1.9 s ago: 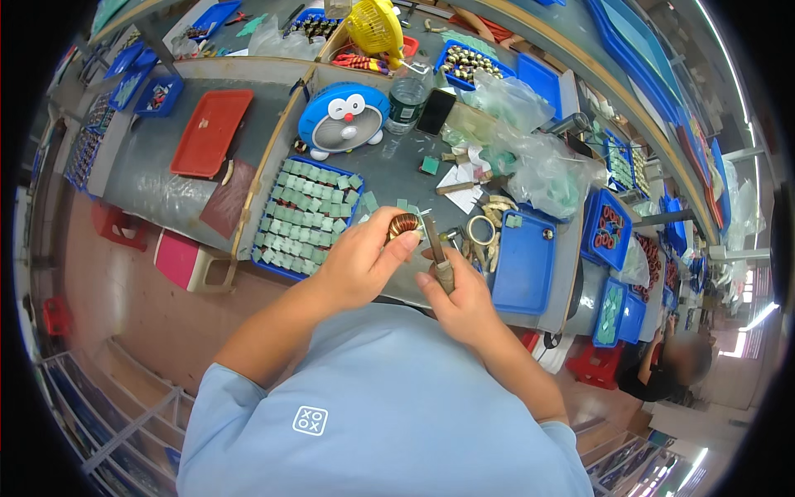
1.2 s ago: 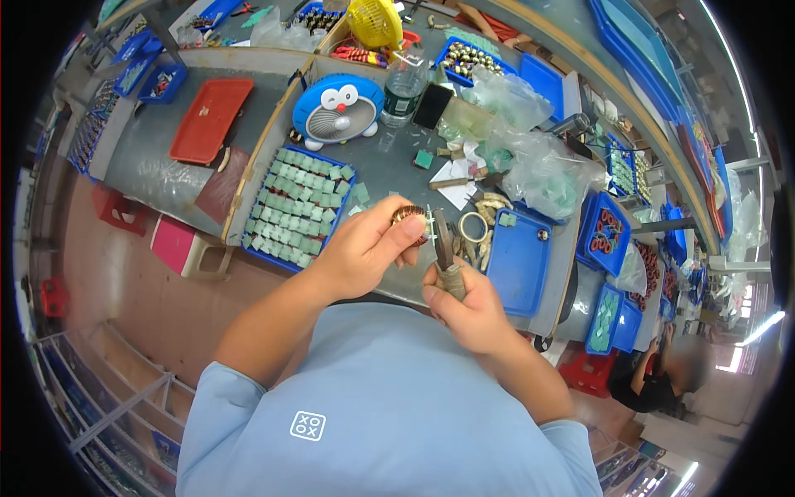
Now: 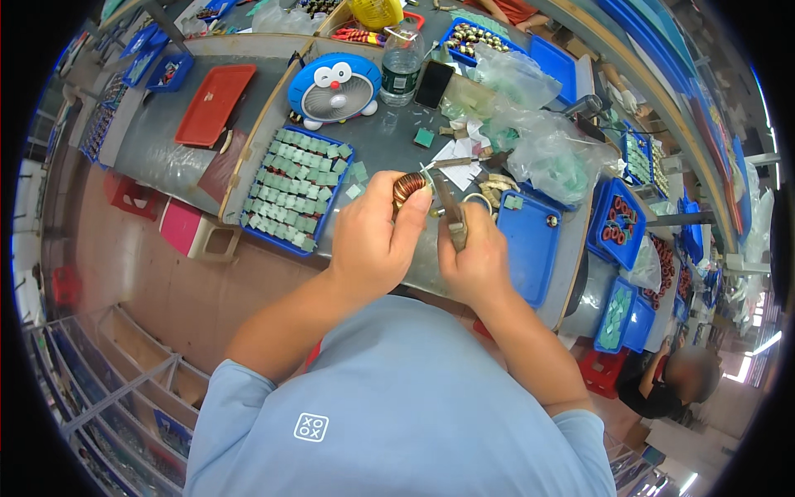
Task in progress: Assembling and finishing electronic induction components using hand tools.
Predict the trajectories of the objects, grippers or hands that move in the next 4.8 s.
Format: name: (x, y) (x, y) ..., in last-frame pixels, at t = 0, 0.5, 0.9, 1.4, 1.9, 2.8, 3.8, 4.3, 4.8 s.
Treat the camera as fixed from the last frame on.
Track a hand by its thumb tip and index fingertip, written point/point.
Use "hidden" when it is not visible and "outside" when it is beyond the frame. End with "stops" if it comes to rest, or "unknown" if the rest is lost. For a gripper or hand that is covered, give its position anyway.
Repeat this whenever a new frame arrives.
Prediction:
copper coil inductor with green base: (412, 189) (369, 187) (347, 196) (310, 172) (318, 180) (378, 195) (416, 227) (400, 228) (371, 191)
metal tweezers with taped handle: (453, 215) (443, 213) (413, 207) (397, 197) (393, 213) (422, 229) (448, 258) (437, 265) (411, 229)
left hand: (423, 196)/(415, 191) (354, 194)/(380, 166) (352, 222)/(346, 174) (317, 200)/(307, 154) (327, 212)/(323, 161) (383, 214)/(377, 185) (421, 234)/(415, 229) (400, 226)/(406, 239) (382, 193)/(381, 202)
right hand: (437, 235)/(450, 218) (426, 227)/(440, 186) (406, 222)/(412, 175) (382, 208)/(388, 164) (387, 224)/(386, 182) (400, 256)/(415, 227) (430, 279)/(438, 275) (418, 299)/(422, 294) (400, 254)/(413, 240)

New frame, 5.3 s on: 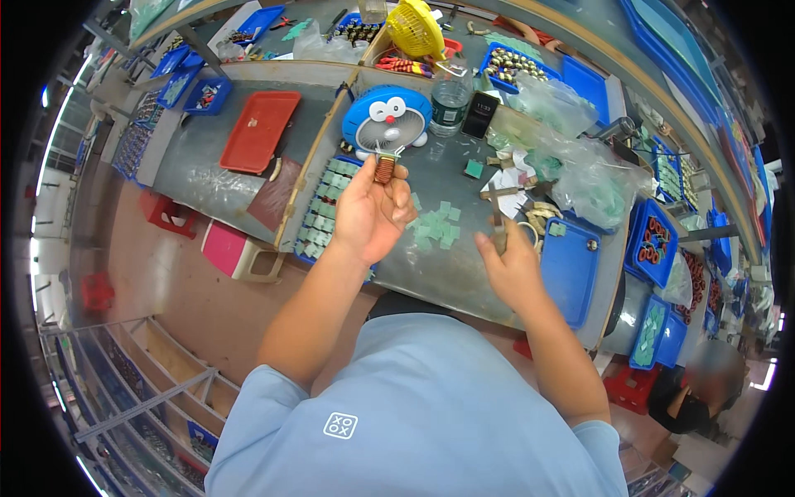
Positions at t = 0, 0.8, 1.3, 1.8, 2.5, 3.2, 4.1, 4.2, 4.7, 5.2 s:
copper coil inductor with green base: (385, 166) (371, 167) (449, 217) (478, 235) (525, 282) (520, 280) (520, 293) (518, 293) (473, 260) (449, 252)
metal tweezers with taped handle: (498, 224) (451, 231) (488, 213) (521, 250) (553, 319) (564, 274) (565, 291) (560, 287) (482, 278) (480, 271)
left hand: (369, 159)/(402, 173) (355, 156)/(390, 172) (441, 222)/(445, 217) (467, 241)/(472, 199) (519, 296)/(522, 252) (509, 281)/(508, 267) (515, 313)/(507, 275) (513, 311)/(510, 270) (474, 278)/(475, 254) (444, 264)/(440, 231)
right hand: (477, 242)/(490, 225) (429, 248)/(440, 232) (447, 228)/(459, 207) (477, 265)/(506, 221) (513, 300)/(548, 270) (526, 294)/(528, 270) (527, 311)/(527, 284) (523, 309)/(522, 284) (471, 291)/(482, 280) (459, 261)/(453, 243)

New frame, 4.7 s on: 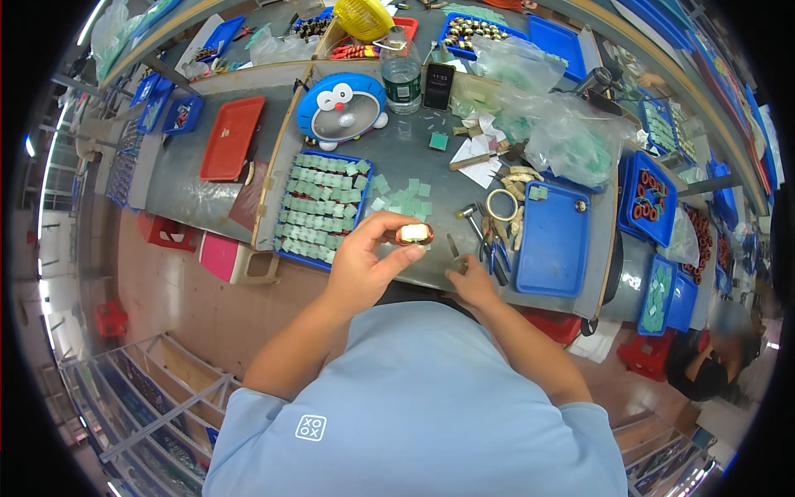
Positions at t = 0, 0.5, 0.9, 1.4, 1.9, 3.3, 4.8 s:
copper coil inductor with green base: (414, 235) (392, 230) (395, 228) (409, 243) (411, 253) (425, 230) (424, 243)
metal tweezers with taped handle: (456, 253) (450, 246) (446, 240) (439, 232) (439, 232) hidden hidden
blue-handled pliers: (496, 257) (496, 257) (496, 257) (496, 257) (496, 257) (471, 250) (465, 248)
left hand: (417, 254)/(415, 228) (388, 243)/(378, 210) (380, 242)/(381, 199) (394, 247)/(387, 208) (410, 248)/(419, 226) (405, 233)/(412, 204) (407, 263)/(398, 207)
right hand: (446, 269)/(459, 256) (402, 238)/(399, 221) (395, 239)/(406, 224) (413, 254)/(418, 237) (412, 275)/(423, 241) (475, 269)/(482, 221) (472, 265)/(482, 225)

